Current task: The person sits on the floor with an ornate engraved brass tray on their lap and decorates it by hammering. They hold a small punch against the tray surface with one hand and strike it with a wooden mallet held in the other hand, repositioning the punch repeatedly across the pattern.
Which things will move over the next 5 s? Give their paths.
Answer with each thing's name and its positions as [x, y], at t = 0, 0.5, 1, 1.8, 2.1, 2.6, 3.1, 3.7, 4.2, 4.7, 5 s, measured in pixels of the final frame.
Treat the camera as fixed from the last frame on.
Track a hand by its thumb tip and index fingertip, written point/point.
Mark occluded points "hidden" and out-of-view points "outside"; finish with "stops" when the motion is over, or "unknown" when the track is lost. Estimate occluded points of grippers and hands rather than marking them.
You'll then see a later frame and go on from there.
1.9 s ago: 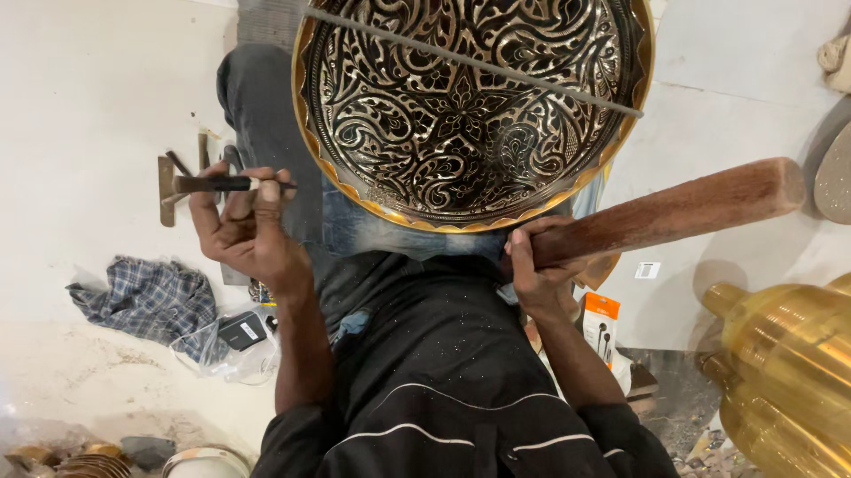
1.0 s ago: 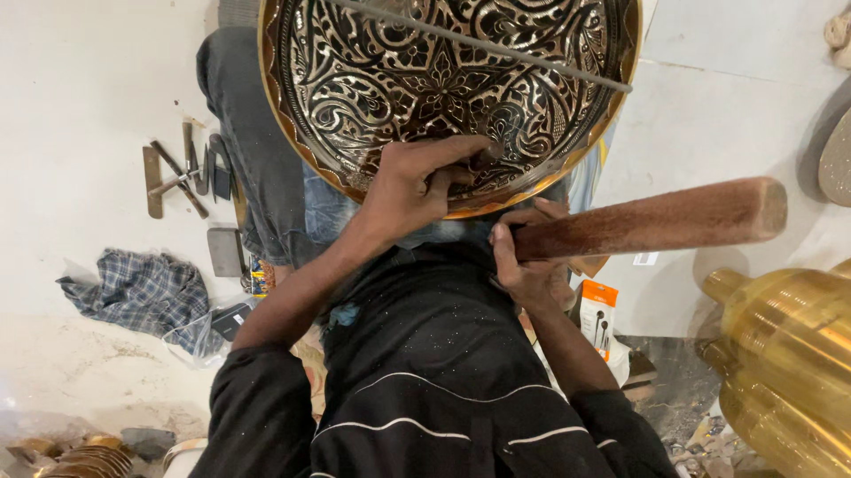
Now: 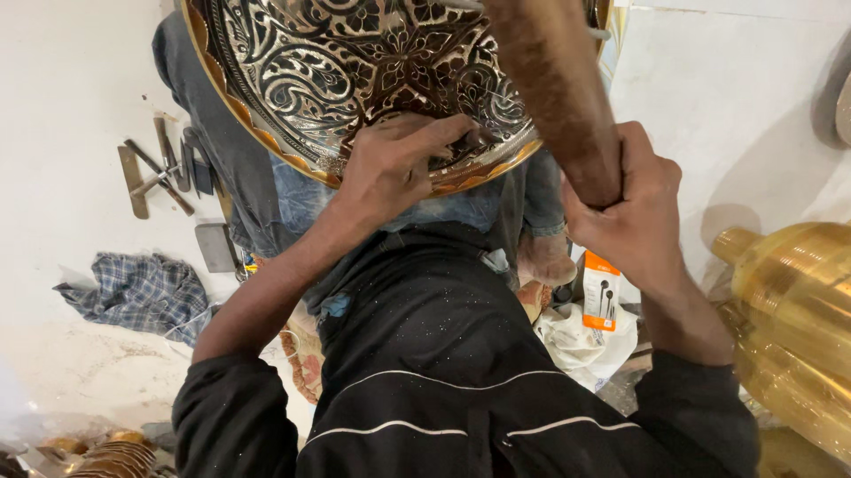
wooden mallet stick: [565, 93] [477, 95] [499, 79] [551, 84] [489, 108] [507, 139] [519, 133] [553, 171] [587, 199] [560, 203] [624, 247]
small dark metal punch: [465, 139] [465, 134] [465, 128] [466, 140] [453, 142] [446, 152] [436, 140] [459, 141] [471, 155] stops
left hand: [420, 161]/[459, 120] [421, 149]/[460, 116] [419, 148]/[469, 106] [413, 155]/[469, 118] [422, 160]/[469, 121] [397, 164]/[457, 130] [407, 158]/[451, 119] [418, 145]/[476, 125] [419, 145]/[496, 147] [423, 146]/[496, 149] [416, 144]/[501, 153]
right hand: [569, 186]/[589, 146] [568, 184]/[579, 142] [563, 172]/[581, 136] [544, 184]/[560, 152] [524, 191]/[547, 167] [505, 214]/[528, 199] [493, 222]/[514, 205] [488, 220]/[511, 222] [511, 231]/[527, 236] [530, 235]/[542, 232] [535, 233]/[546, 237]

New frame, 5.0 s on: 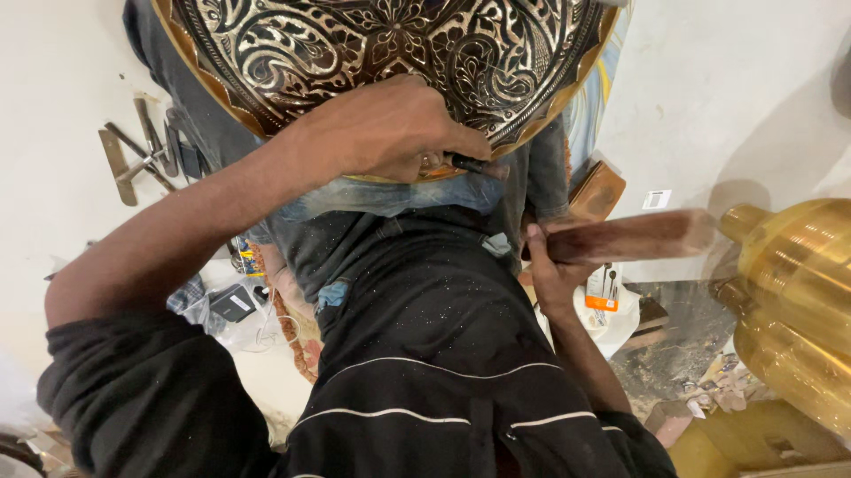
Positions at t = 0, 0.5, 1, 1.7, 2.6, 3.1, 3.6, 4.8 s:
wooden mallet stick: [622, 239] [535, 202] [575, 222] [550, 198] [604, 210] [588, 227] [550, 202] [638, 217]
small dark metal punch: [471, 163] [470, 164] [483, 173] [478, 172] [487, 175] [482, 175] [480, 173] [502, 164]
left hand: [413, 147]/[500, 156] [423, 159]/[501, 161] [442, 157]/[513, 162] [423, 156]/[500, 156] [443, 159]/[512, 159] [431, 159]/[507, 162] [423, 157]/[504, 160] [456, 143]/[530, 163]
right hand: [534, 226]/[545, 230] [535, 237]/[548, 234] [533, 233]/[549, 234] [540, 224]/[555, 223] [538, 225]/[548, 229] [552, 223]/[575, 219] [535, 228]/[550, 220] [551, 212]/[563, 218]

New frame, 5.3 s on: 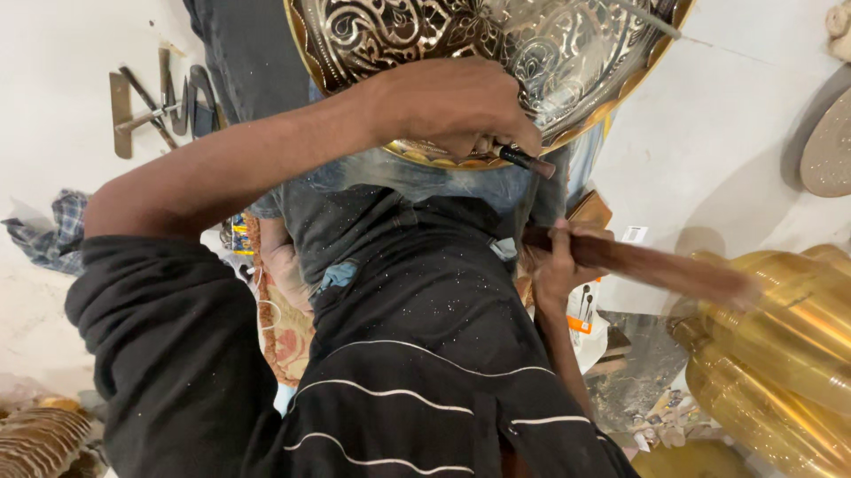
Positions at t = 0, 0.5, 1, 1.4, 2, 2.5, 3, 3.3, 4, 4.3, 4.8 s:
wooden mallet stick: [645, 267] [587, 208] [582, 202] [647, 250] [591, 204] [611, 212] [649, 229] [652, 227] [590, 202] [631, 219] [616, 213]
left hand: [477, 139]/[528, 151] [482, 137]/[523, 141] [489, 137]/[539, 144] [493, 135]/[540, 146] [490, 138]/[538, 141] [485, 135]/[546, 146] [490, 139]/[536, 137] [488, 134]/[533, 141] [489, 135]/[559, 148] [486, 138]/[561, 155] [481, 141]/[550, 146]
right hand: [554, 219]/[562, 223] [557, 218]/[562, 225] [558, 220]/[569, 233] [565, 224]/[573, 232] [567, 221]/[577, 230] [568, 222]/[575, 232] [566, 235]/[578, 228] [574, 233]/[594, 225] [579, 237]/[584, 235] [578, 238]/[584, 241] [580, 241]/[590, 240]

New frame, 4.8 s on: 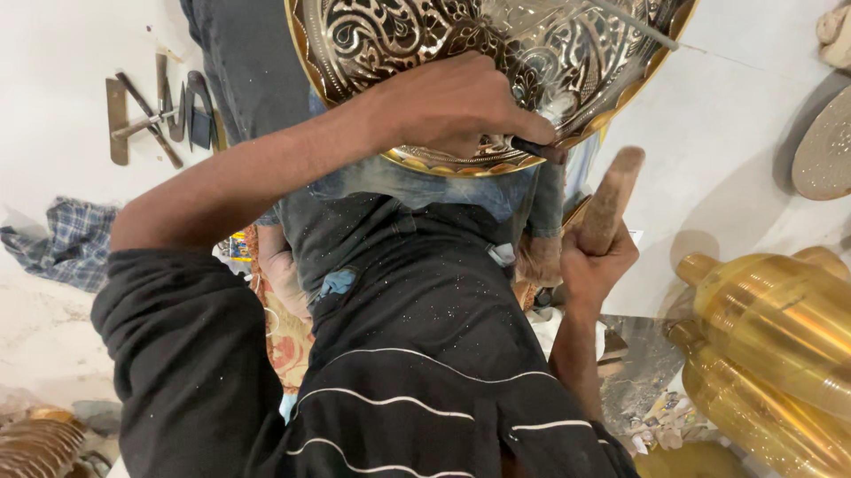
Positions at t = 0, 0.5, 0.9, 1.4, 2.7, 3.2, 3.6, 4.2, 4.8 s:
wooden mallet stick: [609, 203] [581, 175] [642, 207] [510, 121] [529, 87] [463, 85] [509, 78] [512, 73] [469, 75]
small dark metal punch: [531, 147] [454, 102] [466, 118] [455, 129] [462, 130] [448, 134] [460, 129] [463, 129] [450, 133]
left hand: [478, 131]/[549, 134] [457, 121]/[473, 77] [438, 128]/[470, 97] [410, 148]/[455, 108] [415, 140]/[465, 112] [411, 153]/[457, 120] [416, 152]/[463, 109] [409, 150]/[451, 120] [411, 148]/[454, 118]
right hand: [574, 232]/[584, 231] [501, 221]/[515, 216] [518, 235]/[538, 201] [519, 218]/[543, 185] [530, 176]/[564, 161] [539, 185]/[553, 148] [543, 173]/[562, 137] [543, 171]/[568, 146] [554, 182]/[567, 143]

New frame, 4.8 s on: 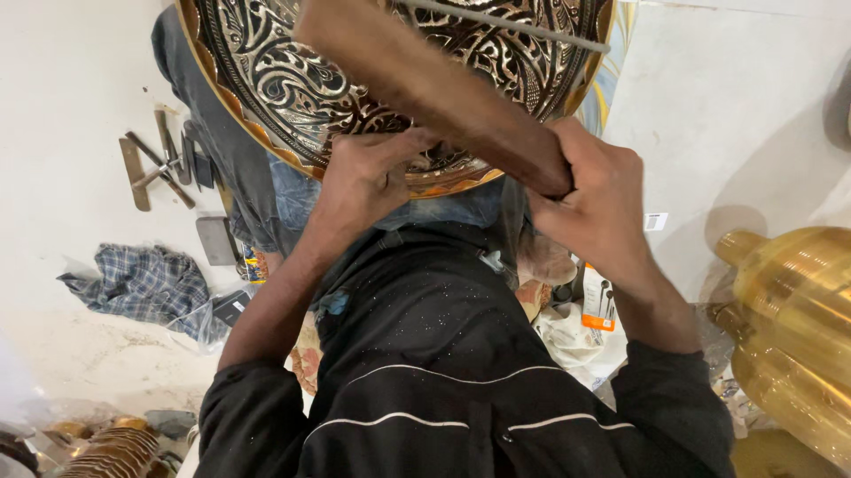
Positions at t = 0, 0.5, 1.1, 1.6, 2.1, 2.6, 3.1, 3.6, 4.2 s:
wooden mallet stick: [436, 93] [461, 81] [524, 79] [418, 103] [428, 90] [539, 83] [416, 96] [411, 108] [519, 72]
left hand: [397, 168]/[432, 135] [397, 165]/[436, 125] [397, 163]/[437, 125] [396, 171]/[427, 135] [400, 156]/[435, 122] [392, 162]/[429, 128] [388, 160]/[426, 127] [392, 152]/[428, 131] [397, 158]/[436, 125]
right hand: [540, 188]/[547, 148] [533, 188]/[540, 144] [519, 162]/[544, 127] [535, 178]/[542, 142] [538, 185]/[544, 147] [535, 166]/[556, 141] [541, 183]/[550, 139] [531, 185]/[538, 143] [525, 162]/[554, 147]

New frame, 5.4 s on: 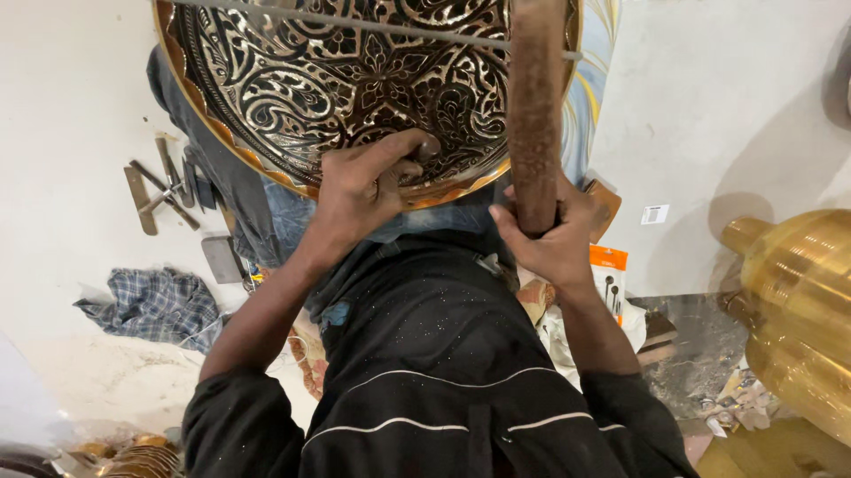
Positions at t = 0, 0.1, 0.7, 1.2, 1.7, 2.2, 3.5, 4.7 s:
wooden mallet stick: [536, 113] [498, 108] [440, 97] [410, 102] [447, 77] [411, 112] [408, 120] [451, 89]
right hand: [496, 210]/[514, 187] [502, 210]/[522, 182] [545, 186]/[558, 150] [535, 186]/[540, 144] [534, 172]/[545, 132] [542, 182]/[547, 139] [539, 181]/[541, 143] [509, 175]/[524, 126]

